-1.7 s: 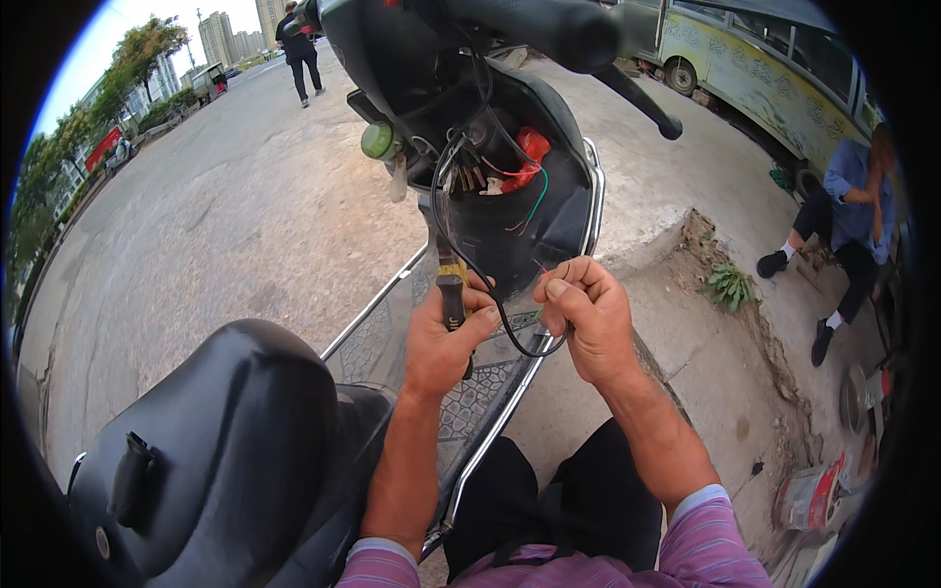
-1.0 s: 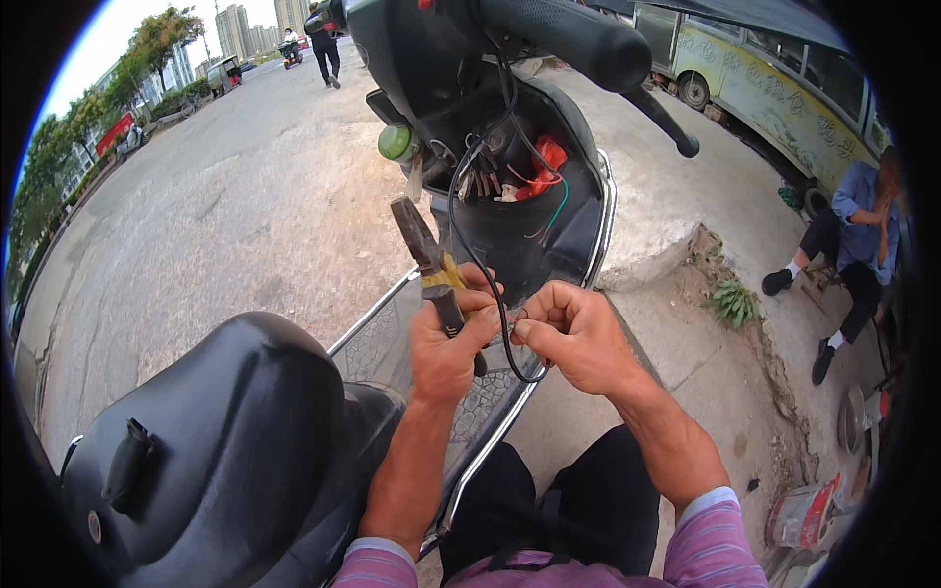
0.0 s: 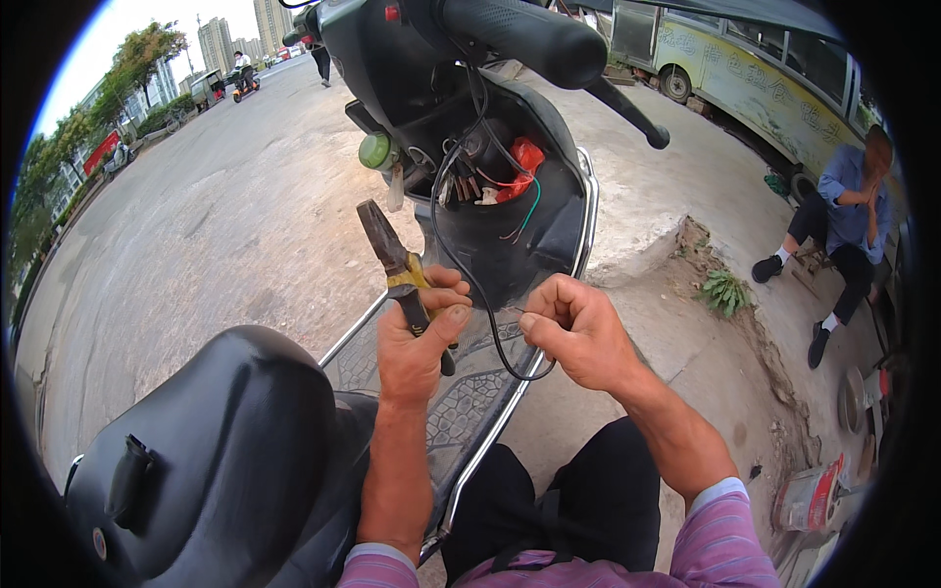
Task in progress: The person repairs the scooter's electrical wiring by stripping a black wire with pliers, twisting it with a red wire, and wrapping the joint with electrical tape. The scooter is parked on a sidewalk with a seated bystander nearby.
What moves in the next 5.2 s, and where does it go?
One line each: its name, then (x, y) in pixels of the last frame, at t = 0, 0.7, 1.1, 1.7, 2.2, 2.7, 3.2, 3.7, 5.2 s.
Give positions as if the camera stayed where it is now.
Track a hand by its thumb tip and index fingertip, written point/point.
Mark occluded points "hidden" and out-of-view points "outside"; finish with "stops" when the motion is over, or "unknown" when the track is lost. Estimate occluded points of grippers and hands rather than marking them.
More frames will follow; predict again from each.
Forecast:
yellow and black pliers: (406, 279) (440, 284) (442, 280) (453, 283) (462, 286) (499, 299) (489, 302) (526, 292) (520, 293)
black electrical cable: (478, 290) (502, 289) (513, 274) (487, 282) (461, 272) (446, 271) (433, 272) (511, 235) (521, 212)
left hand: (468, 314)/(466, 298) (493, 324)/(489, 315) (493, 318)/(493, 301) (503, 326)/(499, 318) (496, 326)/(492, 317) (517, 347)/(517, 297) (516, 345)/(519, 313) (530, 336)/(520, 316) (537, 345)/(545, 320)
right hand: (522, 326)/(530, 327) (524, 342)/(527, 333) (558, 283)/(560, 269) (520, 327)/(517, 320) (546, 269)/(547, 276) (531, 247)/(534, 250) (521, 267)/(527, 269) (556, 253)/(562, 258) (557, 250)/(558, 265)

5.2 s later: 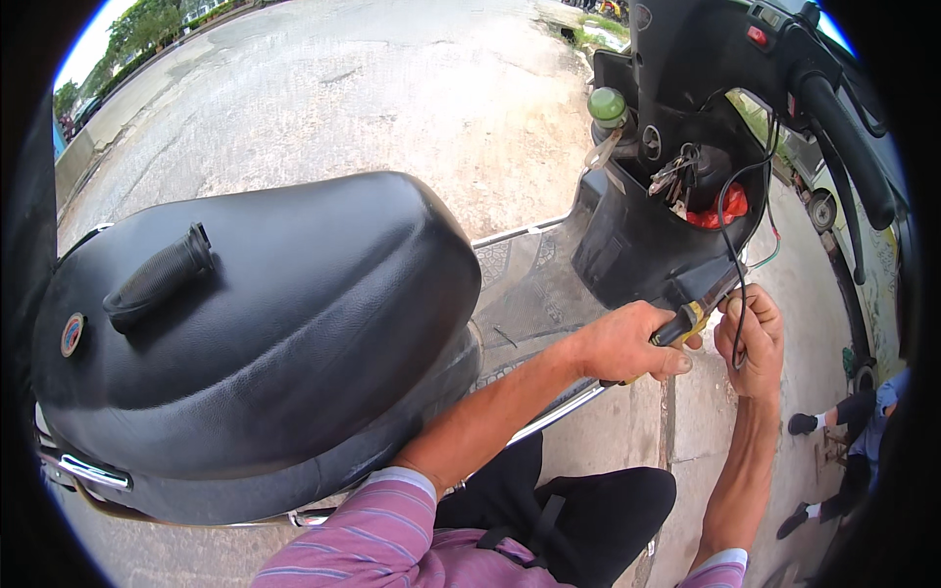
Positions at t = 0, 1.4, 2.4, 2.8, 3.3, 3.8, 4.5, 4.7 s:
yellow and black pliers: (691, 313) (675, 304) (658, 266) (667, 285) (650, 267) (650, 262) (656, 284) (665, 287)
black electrical cable: (731, 250) (725, 279) (715, 287) (705, 287) (700, 289) (697, 284) (704, 278) (684, 269)
left hand: (684, 366)/(690, 348) (677, 348)/(681, 339) (676, 329)/(672, 314) (670, 337)/(671, 320) (671, 324)/(672, 310) (670, 316)/(673, 302) (673, 340)/(675, 330) (664, 346)/(677, 342)
right hand: (740, 299)/(730, 311) (735, 321)/(713, 298) (700, 330)/(695, 327) (726, 313)/(716, 317) (679, 338)/(674, 338) (705, 322)/(700, 319) (716, 312)/(710, 315) (724, 303)/(718, 309)

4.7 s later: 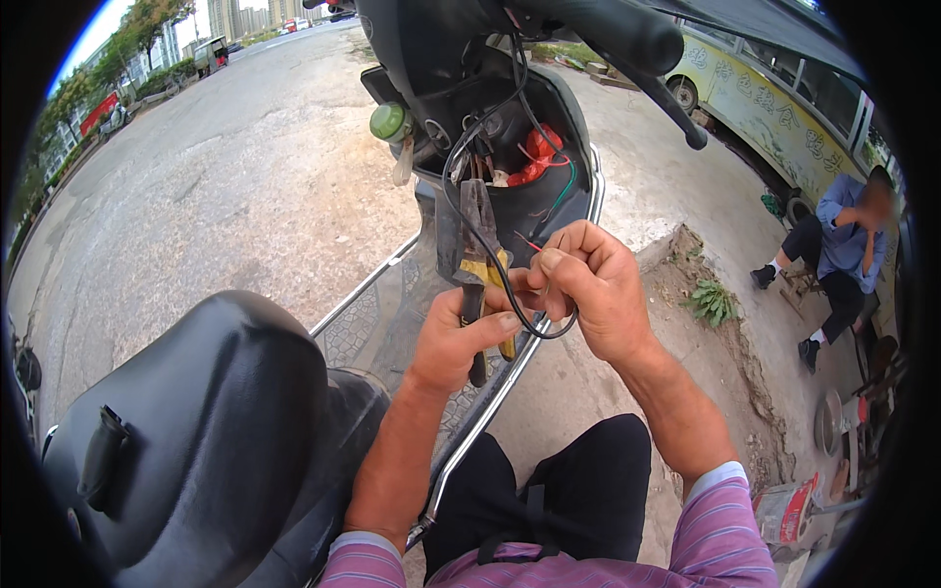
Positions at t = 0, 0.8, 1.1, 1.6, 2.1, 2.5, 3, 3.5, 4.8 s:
yellow and black pliers: (484, 270) (503, 275) (506, 274) (511, 283) (518, 282) (521, 287) (521, 297) (524, 293) (524, 308)
black electrical cable: (484, 247) (468, 254) (470, 254) (467, 262) (472, 255) (485, 249) (527, 235) (510, 245) (558, 220)
left hand: (511, 326)/(526, 314) (520, 328)/(528, 275) (519, 327)/(522, 272) (526, 333)/(526, 308) (530, 328)/(526, 299) (529, 331)/(525, 304) (535, 339)/(541, 323) (539, 339)/(537, 317) (536, 346)/(549, 335)
right hand: (545, 256)/(544, 264) (556, 240)/(563, 245) (557, 236)/(567, 241) (544, 255)/(554, 257) (550, 261)/(560, 263) (556, 265)/(571, 276) (559, 265)/(566, 281) (558, 267)/(567, 282) (566, 270)/(564, 279)

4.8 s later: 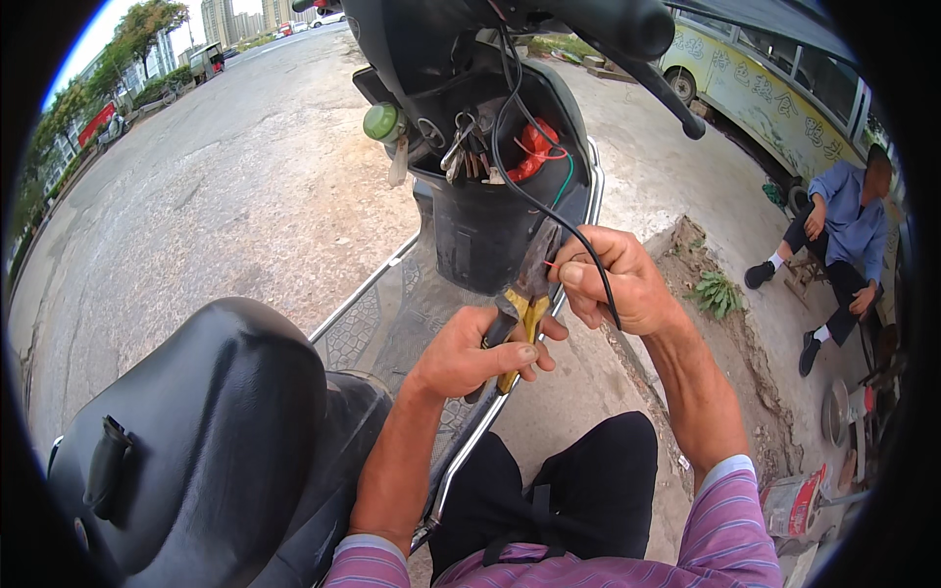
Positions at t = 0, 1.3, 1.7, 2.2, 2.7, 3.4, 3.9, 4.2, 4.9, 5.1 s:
black electrical cable: (556, 216) (567, 211) (557, 216) (501, 241) (523, 237) (519, 237) (521, 235) (535, 229) stops
left hand: (537, 346)/(550, 334) (536, 346)/(550, 344) (540, 352)/(544, 355) (541, 333)/(538, 313) (542, 334)/(540, 321) (543, 335)/(545, 312) (538, 323)/(527, 309) (541, 328)/(535, 321) (538, 330)/(537, 310) (535, 327)/(534, 306)

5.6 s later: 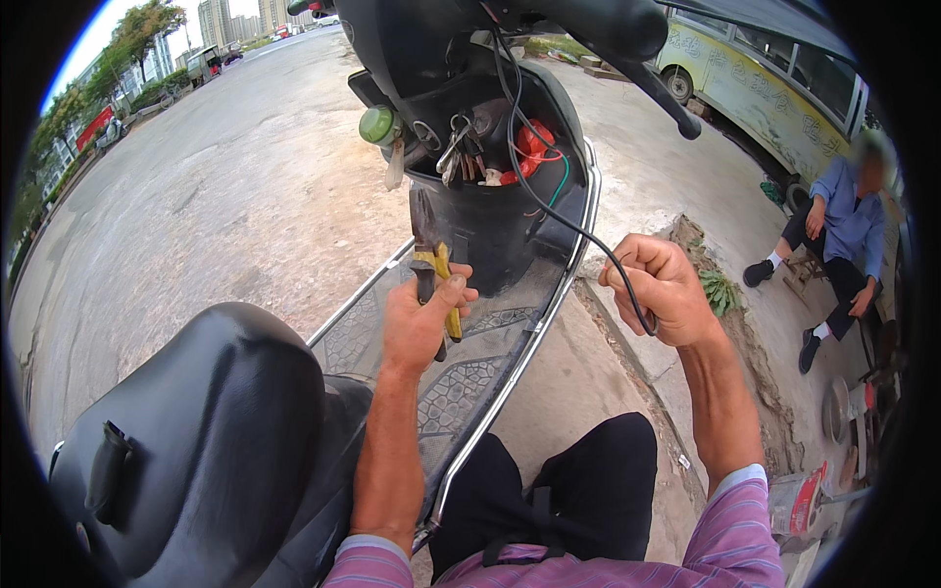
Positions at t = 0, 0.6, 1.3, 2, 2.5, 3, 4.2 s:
yellow and black pliers: (431, 262) (455, 267) (435, 267) (501, 290) (513, 299) (517, 302) (520, 311)
black electrical cable: (570, 225) (526, 243) (524, 240) (501, 248) (501, 248) (496, 253) (507, 247)
left hand: (465, 282)/(472, 278) (505, 306)/(508, 281) (492, 307)/(497, 295) (518, 328)/(523, 301) (531, 343)/(537, 333) (534, 339)/(533, 303) (535, 345)/(546, 331)
right hand: (609, 271)/(607, 284) (521, 321)/(541, 334) (513, 324)/(516, 329) (563, 260)/(559, 274) (565, 262)/(564, 279) (558, 283)/(566, 301) (561, 280)/(552, 296)

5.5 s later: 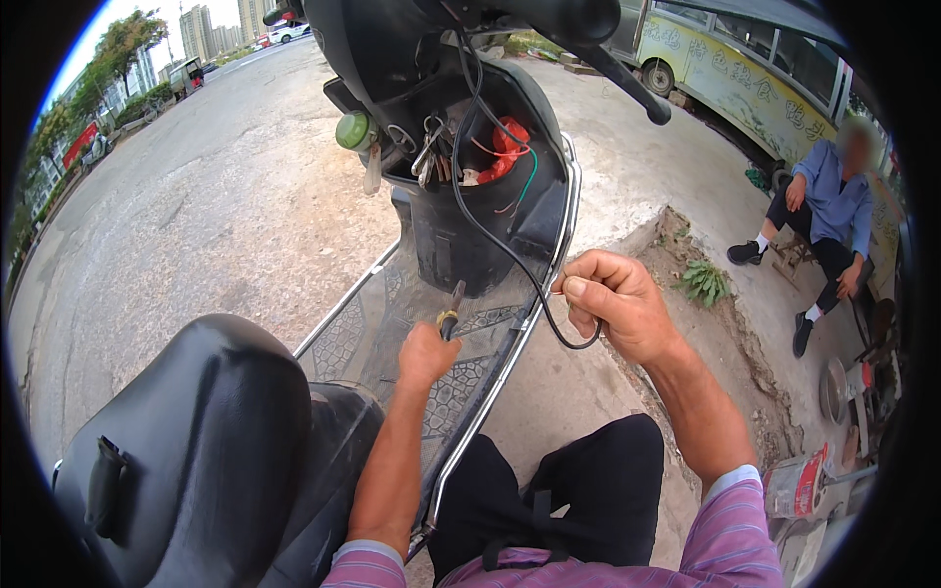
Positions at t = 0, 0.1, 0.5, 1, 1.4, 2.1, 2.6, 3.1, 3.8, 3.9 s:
yellow and black pliers: (447, 318) (451, 334) (454, 355) (446, 356) (452, 369) stops
black electrical cable: (507, 250) (498, 258) (508, 259) (505, 267) (507, 271) (485, 255) (453, 257) (441, 252) (454, 259) (453, 259)
left hand: (458, 343)/(439, 343) (457, 356)/(440, 350) (460, 371)/(444, 361) (458, 371)/(444, 366) (476, 357)/(456, 340) (374, 241)/(359, 246) (370, 211)/(361, 215) (461, 209)/(449, 193) (450, 189)/(440, 182) (453, 191)/(442, 184)
right hand: (569, 281)/(556, 291) (572, 280)/(556, 289) (605, 281)/(585, 282) (616, 260)/(589, 259) (605, 254)/(579, 251) (579, 213)/(560, 212) (520, 191)/(501, 192) (511, 191)/(489, 191) (534, 193)/(517, 178) (528, 195)/(517, 186)

